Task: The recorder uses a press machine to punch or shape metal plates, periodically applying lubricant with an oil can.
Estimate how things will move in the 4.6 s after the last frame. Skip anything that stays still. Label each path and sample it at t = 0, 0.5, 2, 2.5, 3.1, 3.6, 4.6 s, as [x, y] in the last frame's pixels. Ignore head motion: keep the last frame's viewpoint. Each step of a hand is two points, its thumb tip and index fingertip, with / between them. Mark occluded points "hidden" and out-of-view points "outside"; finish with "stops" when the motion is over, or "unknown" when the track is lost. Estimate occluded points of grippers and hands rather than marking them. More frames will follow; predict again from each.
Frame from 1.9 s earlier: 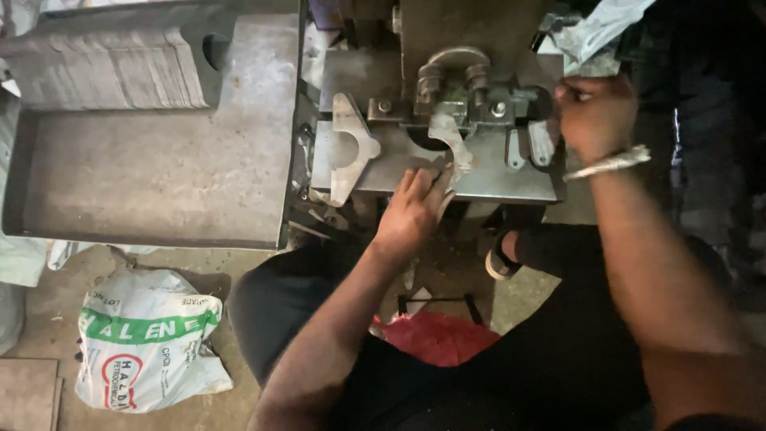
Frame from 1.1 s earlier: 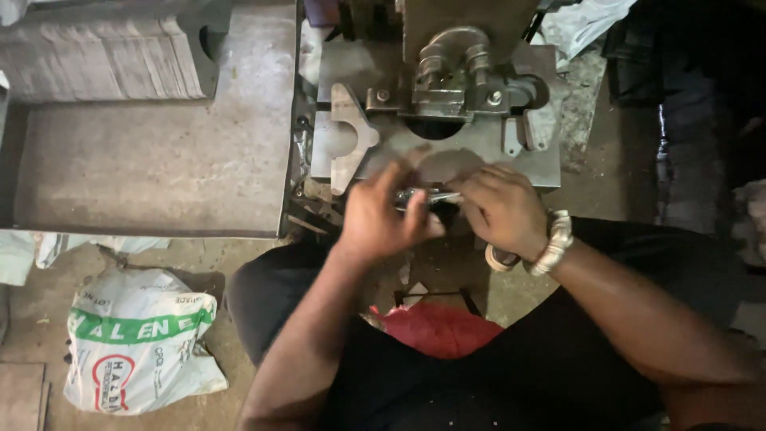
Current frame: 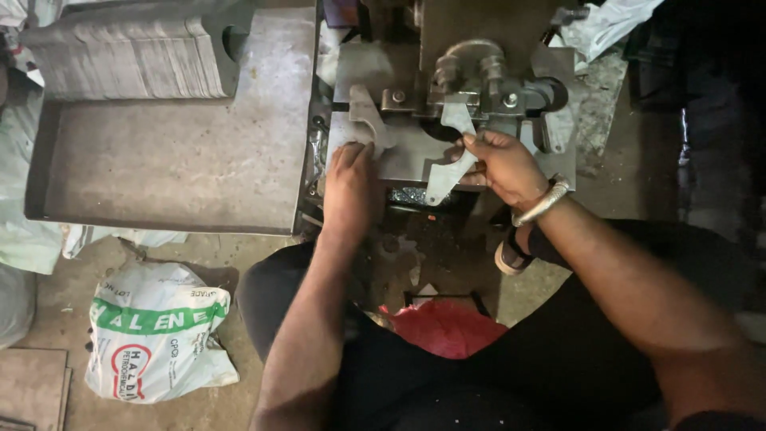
grey V-shaped metal plate: [463, 151] [582, 110] hidden hidden hidden hidden hidden
grey V-shaped metal plate: [375, 129] [414, 138] [467, 144] [467, 144] [462, 140] [449, 176] [462, 158]
rusty V-shaped metal plate: hidden [372, 138] [372, 138] [372, 138] [372, 138] [372, 138] [418, 150]
left hand: [371, 173]/[372, 145] [400, 176]/[405, 161] [465, 185]/[463, 157] [464, 186]/[464, 158] [462, 189]/[459, 170] [453, 193]/[449, 164] [406, 188]/[411, 160]
right hand: [468, 138]/[458, 146] [590, 96]/[588, 93] [515, 140]/[540, 115] [523, 136]/[559, 95] [468, 170]/[465, 155] [474, 186]/[466, 165] [469, 136]/[460, 146]

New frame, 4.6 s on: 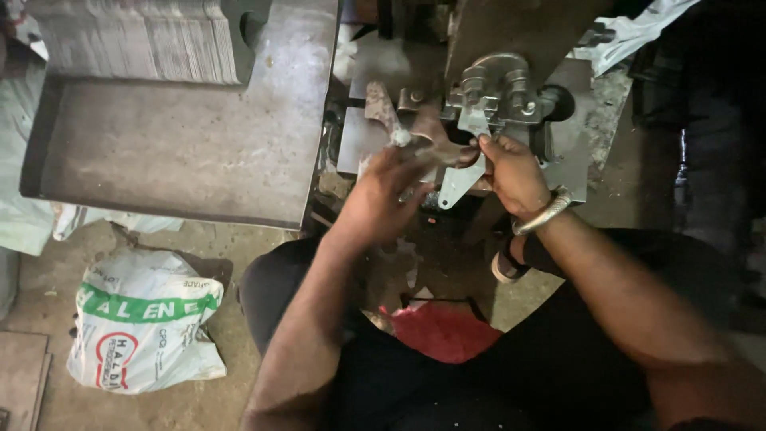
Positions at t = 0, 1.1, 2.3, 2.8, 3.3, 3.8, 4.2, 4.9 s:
grey V-shaped metal plate: [475, 159] [561, 133] hidden hidden hidden hidden hidden hidden
rusty V-shaped metal plate: [440, 146] [487, 139] [474, 156] [485, 155] [599, 115] [573, 119] stops
rust-speckled V-shaped metal plate: [389, 123] [389, 123] [389, 123] [450, 146] [488, 142] [486, 141] [474, 140] [476, 155]
left hand: [424, 184]/[432, 155] [477, 186]/[484, 160] [383, 166]/[380, 144] [432, 184]/[435, 160] [483, 184]/[483, 156] [479, 184]/[481, 157] [479, 190]/[472, 154] [383, 168]/[376, 145]
right hand: [484, 137]/[475, 147] [590, 94]/[592, 85] [482, 135]/[475, 145] [494, 144]/[487, 150] [617, 104]/[618, 106] [577, 103]/[583, 92] [487, 189]/[478, 158] [482, 134]/[474, 143]

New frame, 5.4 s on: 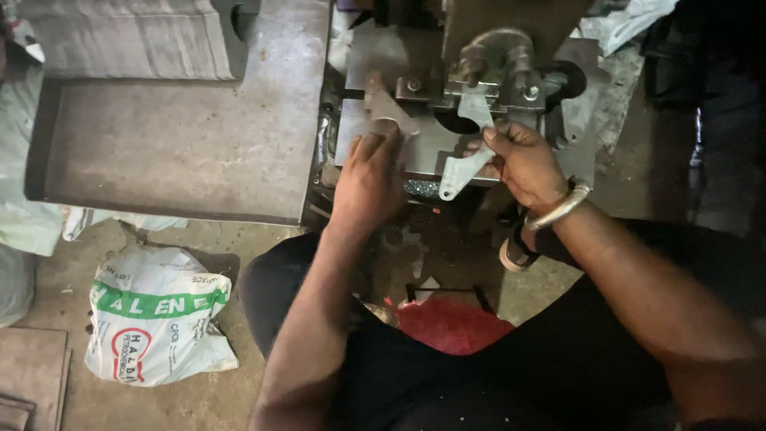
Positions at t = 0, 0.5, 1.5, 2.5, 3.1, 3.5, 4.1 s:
rust-speckled V-shaped metal plate: [480, 146] [605, 99] [584, 112] [584, 112] hidden hidden hidden
grey V-shaped metal plate: [395, 121] [482, 129] [475, 153] [477, 148] [596, 120] [583, 109] [583, 109]
rusty V-shaped metal plate: hidden [390, 130] [390, 130] [386, 118] [485, 134] [490, 130] [476, 134]
left hand: [398, 163]/[399, 132] [476, 177]/[476, 152] [467, 189]/[462, 162] [378, 163]/[380, 133] [477, 181]/[482, 153] [467, 191]/[481, 170] [477, 195]/[477, 166]
right hand: [490, 132]/[481, 136] [627, 86]/[625, 88] [494, 189]/[480, 158] [483, 128]/[471, 134] [612, 109]/[611, 112] [606, 63]/[614, 65] [492, 187]/[481, 155]

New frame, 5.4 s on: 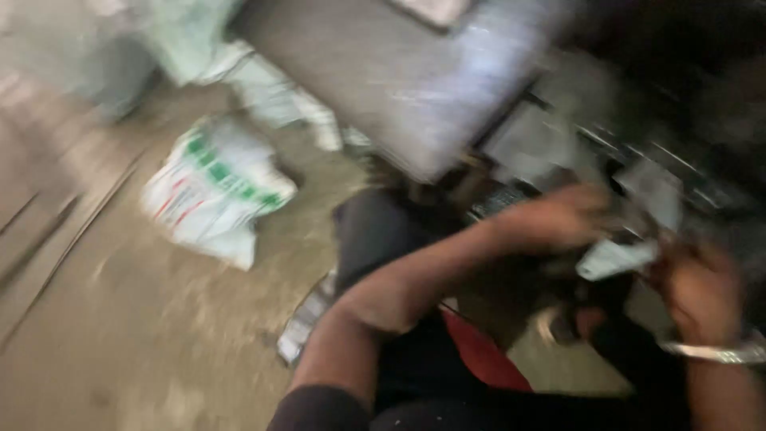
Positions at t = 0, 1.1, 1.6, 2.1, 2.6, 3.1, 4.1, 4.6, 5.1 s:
rusty V-shaped metal plate: [640, 239] outside hidden hidden hidden hidden hidden hidden hidden
rusty V-shaped metal plate: hidden [686, 209] [685, 238] [617, 258] [643, 218] [648, 220] outside hidden hidden
grey V-shaped metal plate: hidden [594, 150] [594, 150] [594, 150] [594, 150] [607, 143] [698, 217] [731, 219] [687, 228]
left hand: [587, 239]/[605, 234] [646, 250]/[669, 227] [643, 280]/[669, 264] [625, 250]/[633, 218] [548, 178]/[553, 156] [576, 177]/[587, 158] [633, 249]/[655, 226] [646, 255]/[678, 230] [565, 201]/[577, 152]
right hand: [673, 259]/[671, 266] outside outside [635, 282]/[631, 255] [668, 206]/[647, 210] [671, 210]/[651, 209] outside [685, 255]/[719, 223] [676, 214]/[654, 220]

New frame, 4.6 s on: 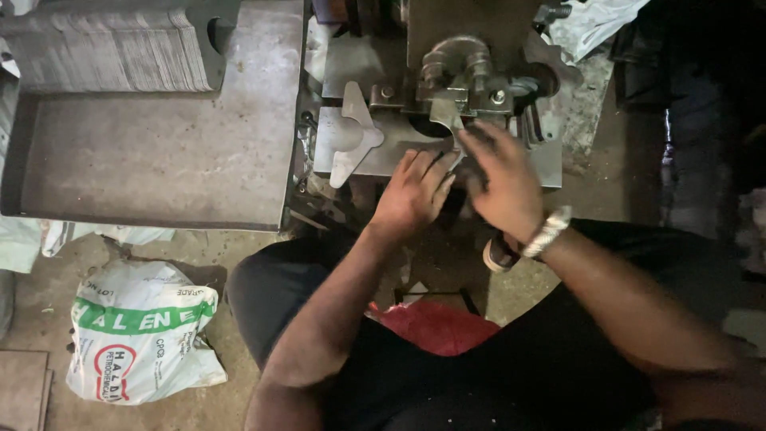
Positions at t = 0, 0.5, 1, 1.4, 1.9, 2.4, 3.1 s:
grey V-shaped metal plate: [454, 134] [450, 150] [445, 146] [462, 154] [585, 97] [553, 97] [553, 97]
grey V-shaped metal plate: [365, 135] [365, 135] [368, 136] [433, 144] [460, 137] [458, 134] [440, 187]
left hand: [452, 182]/[456, 151] [379, 176]/[358, 134] [368, 186]/[366, 148] [416, 194]/[420, 164] [450, 181]/[452, 151] [446, 182]/[451, 154] [437, 199]/[430, 167]
right hand: [473, 166]/[471, 131] [460, 134]/[452, 146] [456, 126]/[448, 136] [473, 142]/[467, 145] [595, 75]/[596, 72] [594, 43]/[582, 61] [456, 211]/[447, 177]

